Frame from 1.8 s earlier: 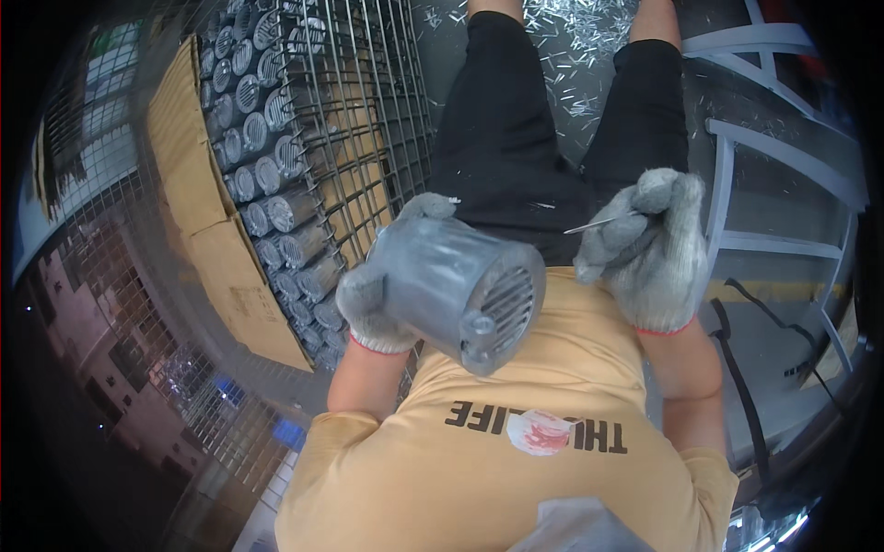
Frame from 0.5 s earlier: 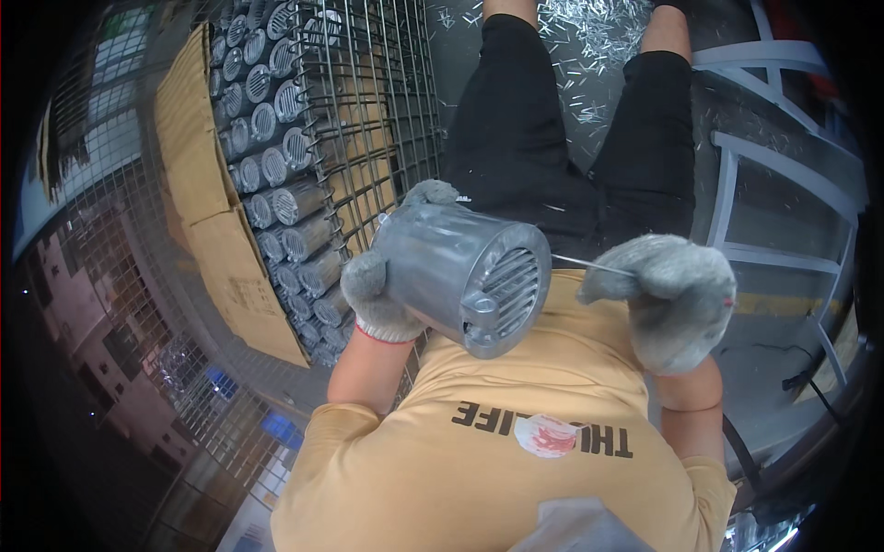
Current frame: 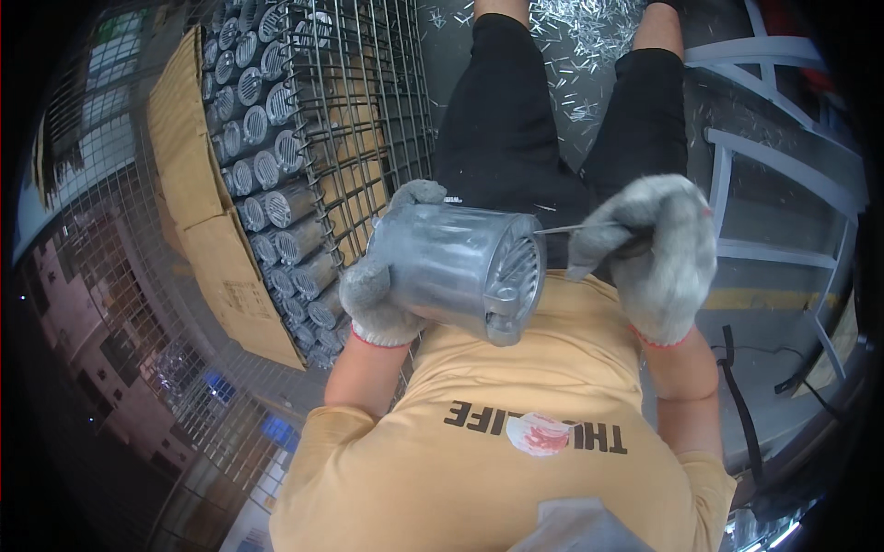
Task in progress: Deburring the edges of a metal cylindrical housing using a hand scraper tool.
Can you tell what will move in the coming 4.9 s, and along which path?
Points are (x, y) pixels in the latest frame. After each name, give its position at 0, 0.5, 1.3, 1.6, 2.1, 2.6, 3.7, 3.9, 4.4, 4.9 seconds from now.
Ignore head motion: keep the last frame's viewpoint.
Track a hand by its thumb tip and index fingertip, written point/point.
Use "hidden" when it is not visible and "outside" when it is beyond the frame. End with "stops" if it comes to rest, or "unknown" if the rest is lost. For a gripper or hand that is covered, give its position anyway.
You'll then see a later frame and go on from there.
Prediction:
slotted cylindrical metal housing: (456, 269) (454, 262) (445, 253) (451, 255) (445, 262) (441, 254) (459, 278) (463, 275) (459, 261) (782, 65)
thin red-handled hand scraper: (587, 226) (546, 264) (572, 251) (568, 283) (555, 266) (581, 283) (589, 287) (596, 279) (606, 238) (835, 138)
left hand: (361, 267)/(443, 190) (387, 272)/(430, 189) (344, 249)/(425, 184) (349, 254)/(427, 184) (381, 282)/(411, 183) (330, 271)/(401, 180) (320, 271)/(433, 196) (340, 271)/(433, 194) (334, 255)/(433, 187) (404, 67)/(379, 26)
right hand: (632, 210)/(641, 198) (555, 310)/(552, 282) (665, 197)/(625, 219) (589, 304)/(580, 287) (571, 242)/(559, 266) (647, 324)/(610, 285) (692, 312)/(633, 307) (689, 265)/(638, 258) (702, 240)/(642, 249) unknown

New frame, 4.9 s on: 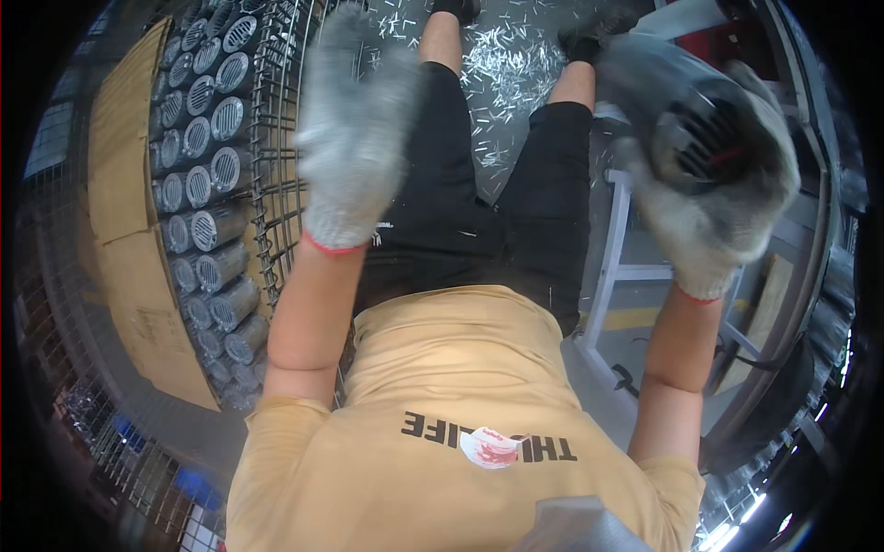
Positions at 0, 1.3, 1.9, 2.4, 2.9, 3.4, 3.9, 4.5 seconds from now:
slotted cylindrical metal housing: hidden hidden (245, 294) (239, 296) (256, 201) outside (497, 6) (487, 4)
thin red-handled hand scraper: (725, 155) hidden hidden hidden hidden hidden outside (585, 1)
left hand: (393, 92)/(381, 52) (270, 180)/(250, 158) (257, 282)/(217, 286) (246, 281)/(229, 276) (265, 150)/(240, 108) outside outside outside

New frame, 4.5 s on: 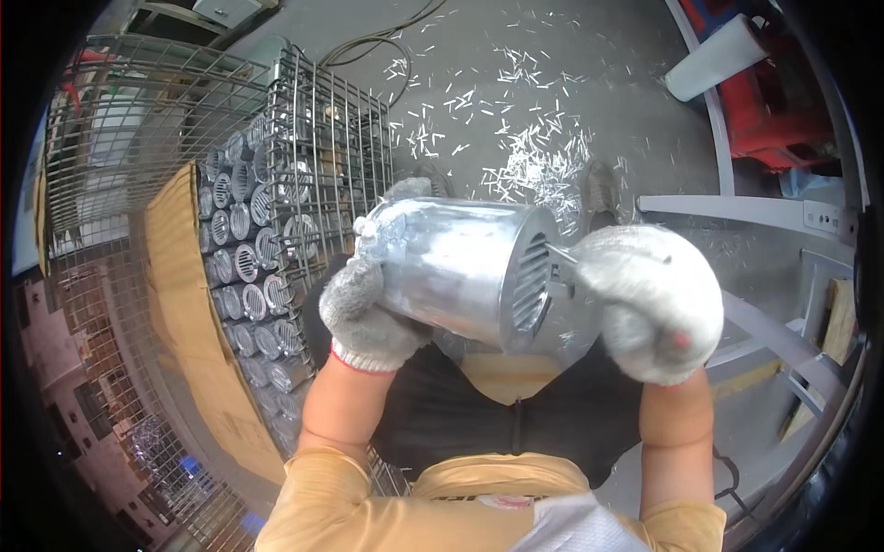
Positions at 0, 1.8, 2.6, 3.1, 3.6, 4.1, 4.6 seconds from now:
slotted cylindrical metal housing: (460, 270) (454, 258) (537, 284) (606, 306) (494, 268) (484, 303) (479, 285)
thin red-handled hand scraper: (572, 259) (679, 355) hidden hidden (750, 262) (648, 309) (636, 287)
left hand: (357, 259)/(427, 186) (322, 251)/(414, 182) (406, 186)/(450, 146) (443, 213)/(544, 176) (400, 213)/(498, 202) (367, 279)/(441, 189) (340, 243)/(463, 205)
right hand: (602, 333)/(571, 280) (643, 345)/(608, 278) unknown

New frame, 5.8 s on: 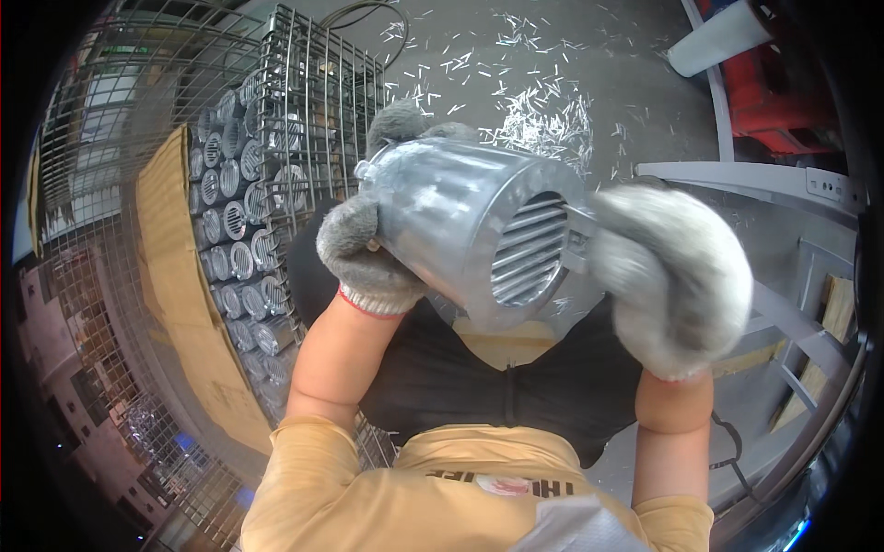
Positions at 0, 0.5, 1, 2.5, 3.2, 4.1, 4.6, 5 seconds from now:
slotted cylindrical metal housing: (477, 232) (489, 177) (672, 211) (446, 248) (439, 270) (453, 248) (455, 227) (454, 236)
thin red-handled hand scraper: (586, 215) hidden hidden (639, 266) (623, 316) (641, 279) (668, 252) (614, 282)
left hand: (363, 198)/(442, 133) (403, 155)/(506, 141) (372, 89)/(425, 63) (333, 251)/(420, 135) (316, 275)/(401, 152) (329, 257)/(416, 134) (307, 227)/(430, 128) (303, 242)/(412, 123)
right hand: (591, 247)/(589, 207) (732, 224)/(729, 154) (599, 205)/(730, 107) (711, 275)/(689, 244) (658, 242)/(640, 225) (753, 259)/(690, 249) (754, 236)/(703, 239) (677, 294)/(647, 274)

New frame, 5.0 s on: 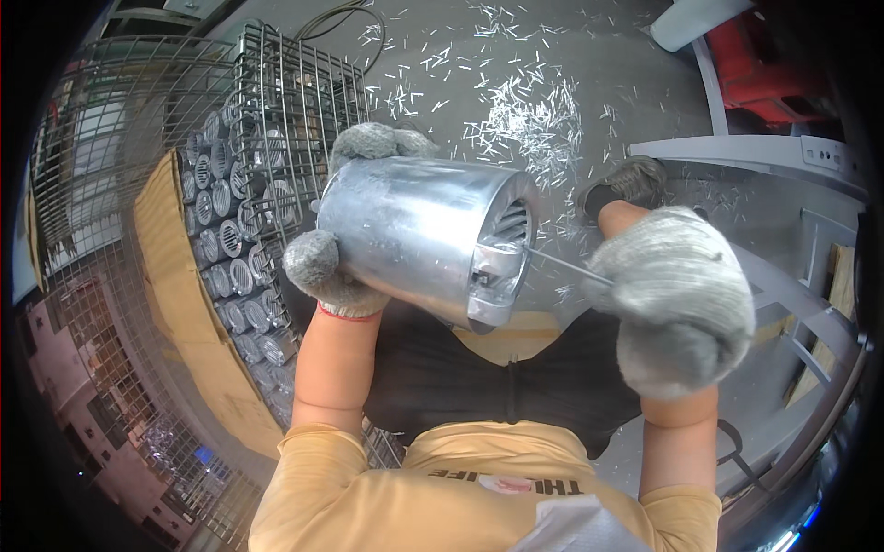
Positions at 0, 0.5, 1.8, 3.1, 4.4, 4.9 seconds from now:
slotted cylindrical metal housing: (428, 239) (435, 227) (421, 196) hidden hidden hidden
slotted cylindrical metal housing: hidden hidden hidden hidden (308, 417) (211, 322)
thin red-handled hand scraper: (594, 276) (595, 275) hidden hidden hidden (343, 313)
left hand: (278, 260)/(380, 129) (296, 238)/(389, 125) (325, 219)/(373, 125) (139, 352)/(170, 337) (332, 426)/(291, 424) (295, 369)/(198, 334)
right hand: (662, 288)/(632, 265) (641, 268)/(625, 248) (585, 152)/(545, 184) unknown

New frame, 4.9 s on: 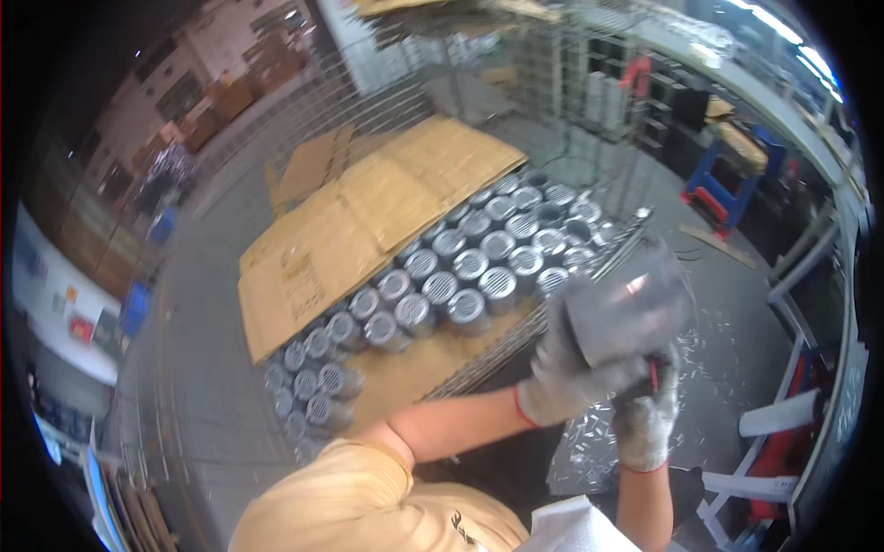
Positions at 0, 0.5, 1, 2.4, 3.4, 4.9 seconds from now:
slotted cylindrical metal housing: (628, 312) (709, 373) (660, 352) (651, 354) (645, 351) (650, 345)
thin red-handled hand scraper: (653, 373) (710, 380) (754, 385) (717, 382) (724, 400) (701, 398)
left hand: (612, 365)/(592, 294) (701, 369)/(710, 268) (640, 309)/(663, 329) (642, 323)/(646, 305) (612, 300)/(644, 307) (642, 312)/(650, 301)
right hand: (632, 395)/(655, 336) (730, 399)/(723, 349) (766, 403)/(759, 385) (744, 394)/(725, 385) (711, 385)/(695, 386) (694, 387)/(686, 381)

